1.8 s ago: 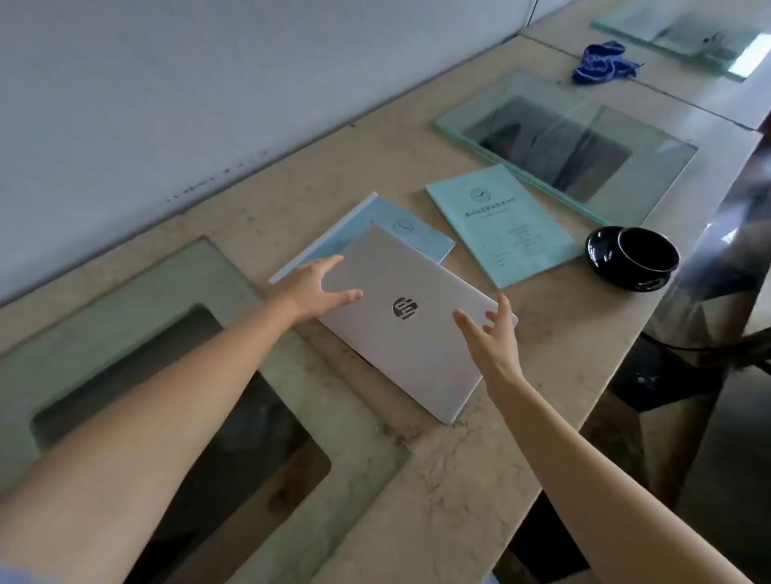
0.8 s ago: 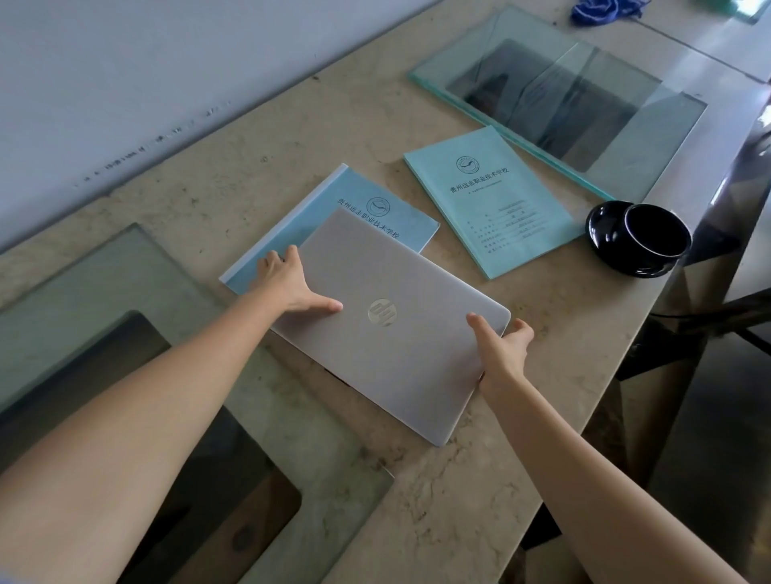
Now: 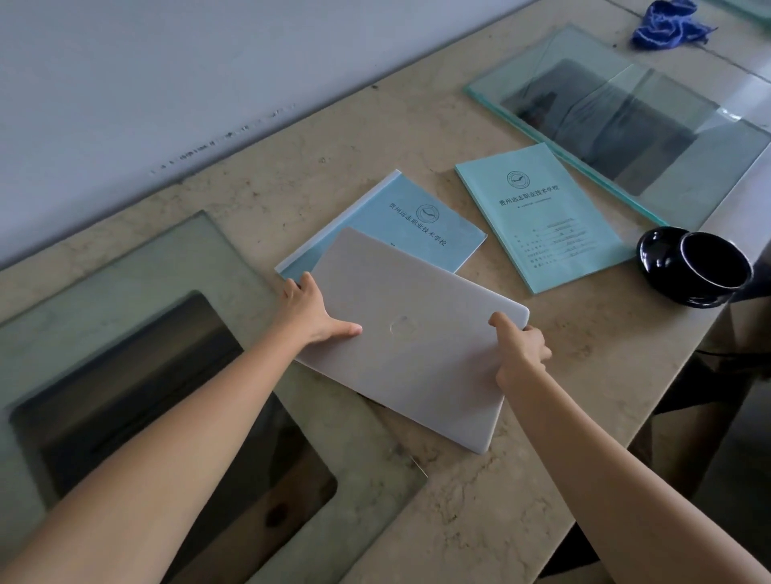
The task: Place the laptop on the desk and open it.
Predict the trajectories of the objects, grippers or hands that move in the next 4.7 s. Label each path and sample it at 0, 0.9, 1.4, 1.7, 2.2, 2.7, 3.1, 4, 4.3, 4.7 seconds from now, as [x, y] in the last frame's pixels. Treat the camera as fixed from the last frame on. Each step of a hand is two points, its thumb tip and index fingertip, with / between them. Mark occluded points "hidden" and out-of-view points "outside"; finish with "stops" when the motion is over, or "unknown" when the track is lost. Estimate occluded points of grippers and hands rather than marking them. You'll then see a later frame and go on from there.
silver HP laptop: [407, 337] [208, 453] [194, 480] [200, 478] [200, 479] [193, 487] [188, 492] [171, 516] [172, 517] [163, 530]
left hand: [362, 328]/[303, 276] [141, 522]/[25, 550] [131, 560]/outside [133, 556]/outside [127, 576]/outside [143, 583]/outside outside outside outside outside
right hand: [495, 319]/[513, 330] [228, 354]/[290, 327] [195, 385]/[263, 347] [210, 386]/[275, 344] [205, 406]/[271, 345] [217, 522]/[221, 406] outside/[171, 497] outside/[136, 540] outside/[102, 550] outside/[49, 553]

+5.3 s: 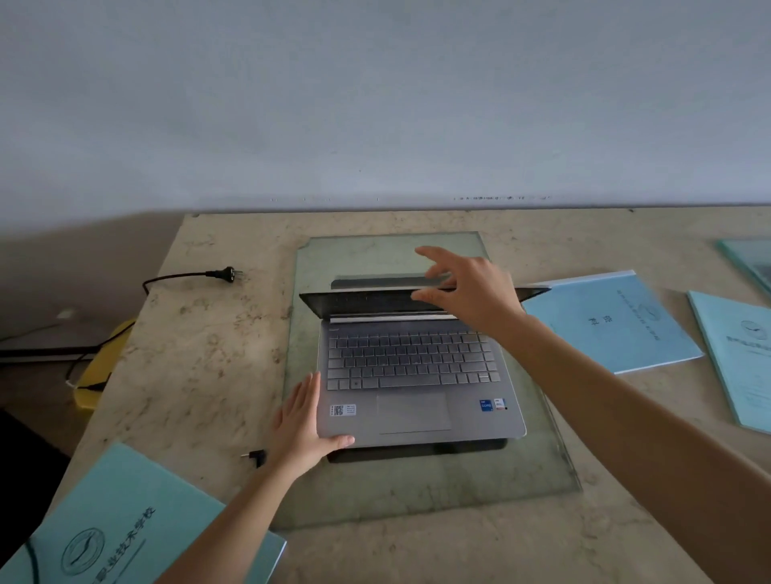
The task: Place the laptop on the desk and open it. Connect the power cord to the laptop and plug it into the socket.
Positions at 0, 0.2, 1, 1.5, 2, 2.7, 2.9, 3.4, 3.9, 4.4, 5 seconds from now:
silver HP laptop: [416, 361] [416, 349] [411, 326] [411, 328] [409, 322] stops
black power cord with adapter: [193, 273] [193, 273] [193, 273] [193, 273] [193, 273] [274, 512] [290, 495] [298, 469] [306, 506] [376, 478] [470, 419]
left hand: [354, 434]/[310, 368] [355, 436]/[308, 359] [356, 439]/[311, 359] [355, 438]/[309, 363] [335, 474]/[275, 428] [237, 558]/[170, 534] [247, 528]/[183, 501] [291, 503]/[237, 461] [455, 474]/[407, 419] [529, 435]/[506, 382] [499, 383]/[472, 330]
right hand: [410, 289]/[417, 243] [406, 261]/[418, 220] [400, 211]/[419, 189] [402, 213]/[419, 195] [335, 278]/[336, 231] [251, 457]/[255, 437] [251, 457]/[257, 443] [286, 414]/[292, 414] [438, 360]/[439, 368] [529, 352]/[525, 356] [514, 333]/[510, 332]

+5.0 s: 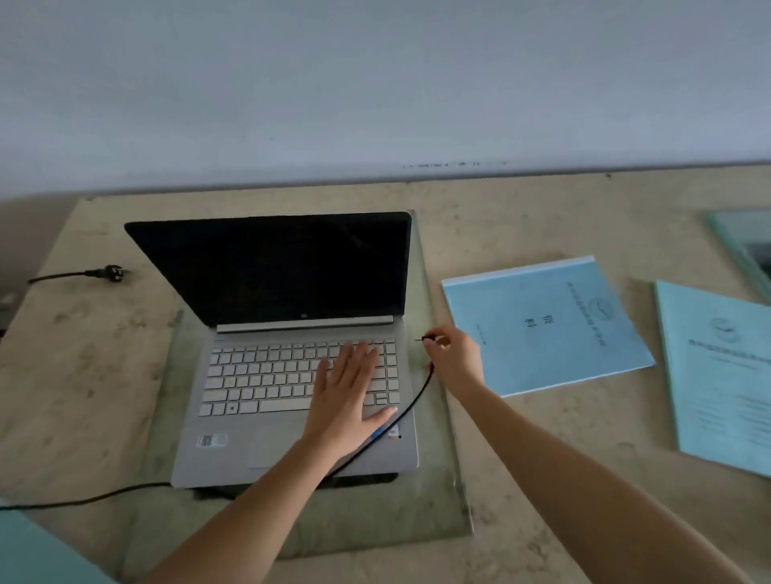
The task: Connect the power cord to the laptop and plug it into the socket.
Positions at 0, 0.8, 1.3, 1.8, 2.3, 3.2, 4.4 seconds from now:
black power cord with adapter: [385, 430] [379, 431] [378, 431] [377, 432] [377, 432] outside outside
left hand: [395, 406]/[371, 343] [395, 396]/[368, 330] [396, 397]/[367, 330] [395, 396]/[368, 331] [395, 396]/[368, 330] [250, 430]/[158, 348] unknown
right hand: [429, 341]/[425, 339] [414, 330]/[411, 329] [418, 327]/[417, 327] [413, 337]/[414, 327] [412, 341]/[415, 328] [310, 338]/[326, 246] unknown

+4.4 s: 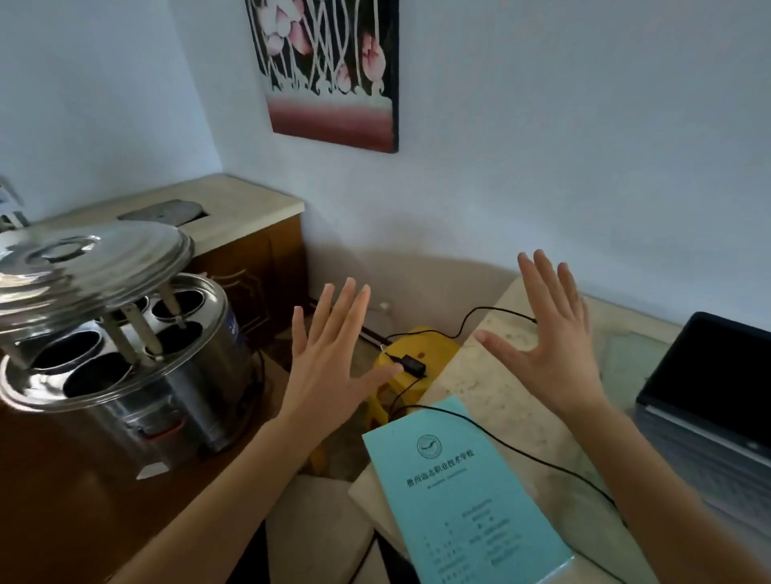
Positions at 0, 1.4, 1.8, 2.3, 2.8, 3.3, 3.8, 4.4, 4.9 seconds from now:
black power cord with adapter: [412, 366] [412, 366] [538, 310] [521, 289] [414, 227] [351, 240] [354, 284] [362, 333] [369, 341]
left hand: [404, 359]/[365, 283] [530, 300]/[539, 283] [552, 325]/[555, 322] [530, 304]/[529, 304] [432, 240]/[431, 242] [350, 229]/[349, 228] [353, 265]/[352, 264] [368, 309]/[367, 309] [378, 315]/[377, 316]
right hand: [478, 327]/[526, 250] [527, 312]/[574, 297] [520, 332]/[565, 329] [514, 320]/[557, 317] [441, 254]/[474, 237] [384, 227]/[404, 207] [396, 261]/[411, 244] [417, 294]/[429, 280] [426, 300]/[428, 276]

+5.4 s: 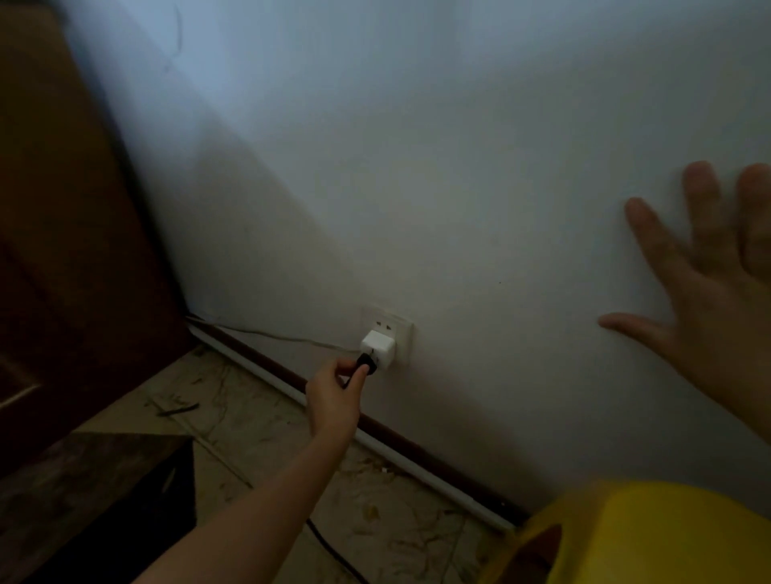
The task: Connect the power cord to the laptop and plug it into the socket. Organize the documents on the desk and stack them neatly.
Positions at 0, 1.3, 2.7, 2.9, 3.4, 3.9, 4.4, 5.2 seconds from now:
left hand: [363, 366]/[359, 367] [363, 358]/[357, 360] [475, 180]/[427, 57] outside unknown
right hand: [601, 306]/[640, 197] [611, 315]/[647, 193] [611, 169]/[680, 4] outside unknown

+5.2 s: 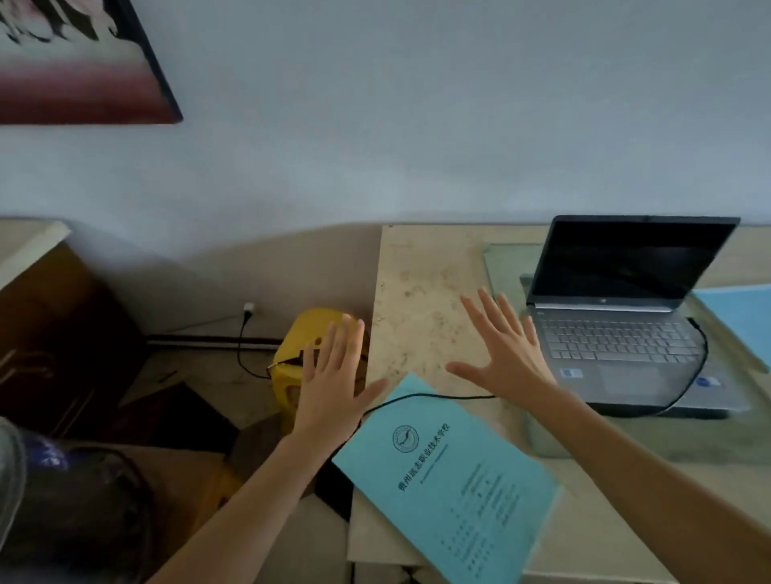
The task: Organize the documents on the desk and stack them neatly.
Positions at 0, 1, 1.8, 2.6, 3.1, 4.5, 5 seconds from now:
teal booklet: [448, 482] [443, 489] [418, 520] [473, 472] [630, 531] outside outside
left hand: [389, 376]/[354, 318] [370, 478]/[341, 461] [382, 494]/[379, 485] [436, 429]/[441, 420] [605, 468]/[599, 467] outside outside
right hand: [444, 364]/[467, 291] [458, 475]/[475, 418] [449, 498]/[459, 453] [506, 437]/[505, 450] [707, 515]/[686, 521] outside outside

